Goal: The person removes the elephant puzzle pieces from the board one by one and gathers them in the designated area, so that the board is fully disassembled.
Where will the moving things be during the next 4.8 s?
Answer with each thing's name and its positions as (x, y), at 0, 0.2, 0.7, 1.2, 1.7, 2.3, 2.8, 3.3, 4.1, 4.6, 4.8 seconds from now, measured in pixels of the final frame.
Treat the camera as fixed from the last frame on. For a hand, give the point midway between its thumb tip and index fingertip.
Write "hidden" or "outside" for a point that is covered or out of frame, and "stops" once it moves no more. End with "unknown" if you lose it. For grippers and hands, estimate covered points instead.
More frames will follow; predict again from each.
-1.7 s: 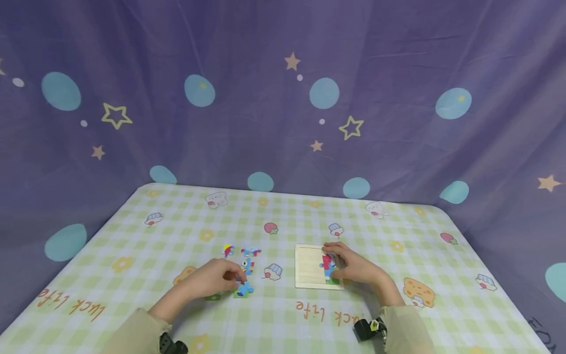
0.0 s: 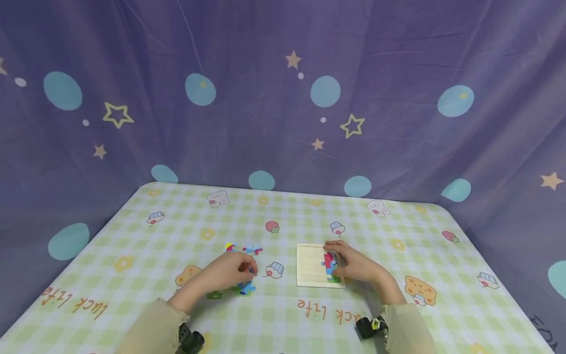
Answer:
left hand: (249, 275) (259, 270) (282, 267) (300, 264) (310, 256) (319, 256) (320, 255) (321, 254) (322, 252) stops

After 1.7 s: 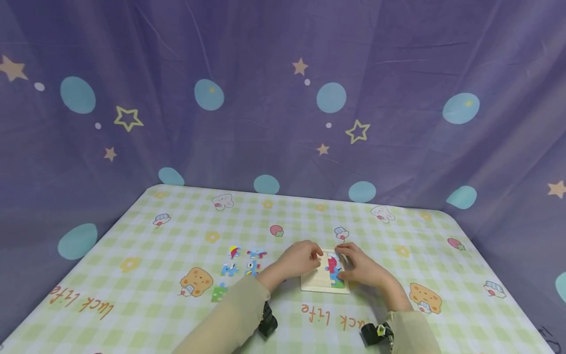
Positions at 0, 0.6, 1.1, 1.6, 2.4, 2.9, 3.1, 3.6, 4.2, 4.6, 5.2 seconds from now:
white and red puzzle piece: (333, 259) (333, 259) (333, 259) (333, 259) (334, 256) (334, 256) (334, 256) (334, 257) (324, 256) (309, 253) (287, 250)
left hand: (314, 260) (323, 260) (324, 259) (325, 258) (326, 257) (325, 256) (324, 254) (322, 251) (315, 249) (300, 245) (281, 241)

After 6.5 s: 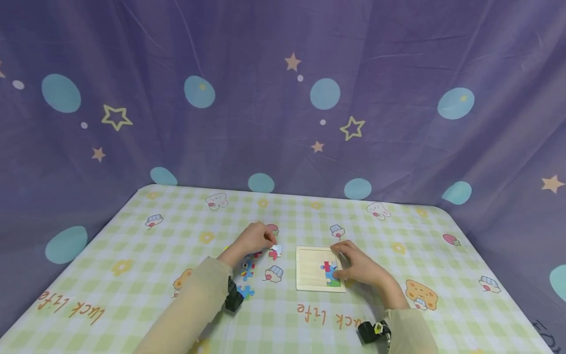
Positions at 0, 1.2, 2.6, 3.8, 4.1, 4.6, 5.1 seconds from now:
left hand: (268, 244) (279, 246) (319, 267) (322, 262) (321, 262) (321, 261) (312, 258)

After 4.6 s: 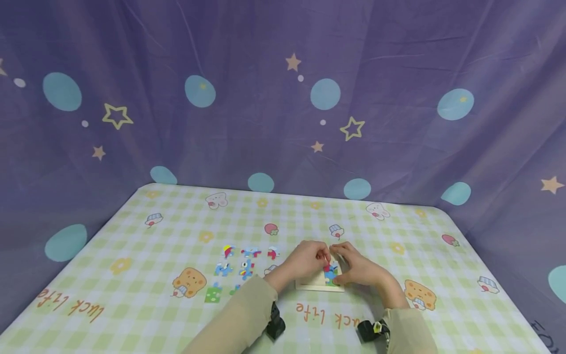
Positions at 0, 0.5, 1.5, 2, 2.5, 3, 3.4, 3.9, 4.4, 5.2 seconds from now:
red and blue puzzle piece: (330, 265) (322, 264) (286, 265) (273, 267) stops
left hand: (320, 261) (312, 257) (278, 258) (266, 260) (264, 262) (265, 258) (285, 261) (314, 266) (323, 273) (324, 272)

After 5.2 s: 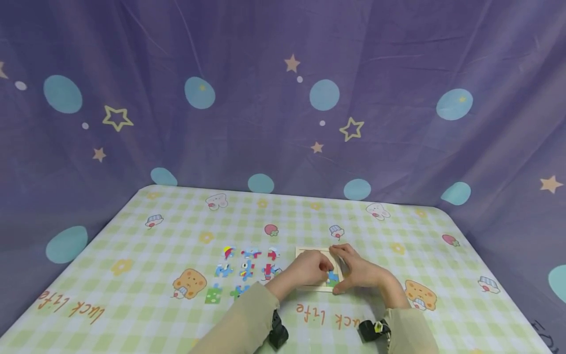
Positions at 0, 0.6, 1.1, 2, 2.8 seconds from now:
blue and green corner puzzle piece: (333, 279) (332, 278) (329, 276) (290, 272) (272, 288)
left hand: (324, 273) (322, 269) (319, 268) (283, 264) (266, 279)

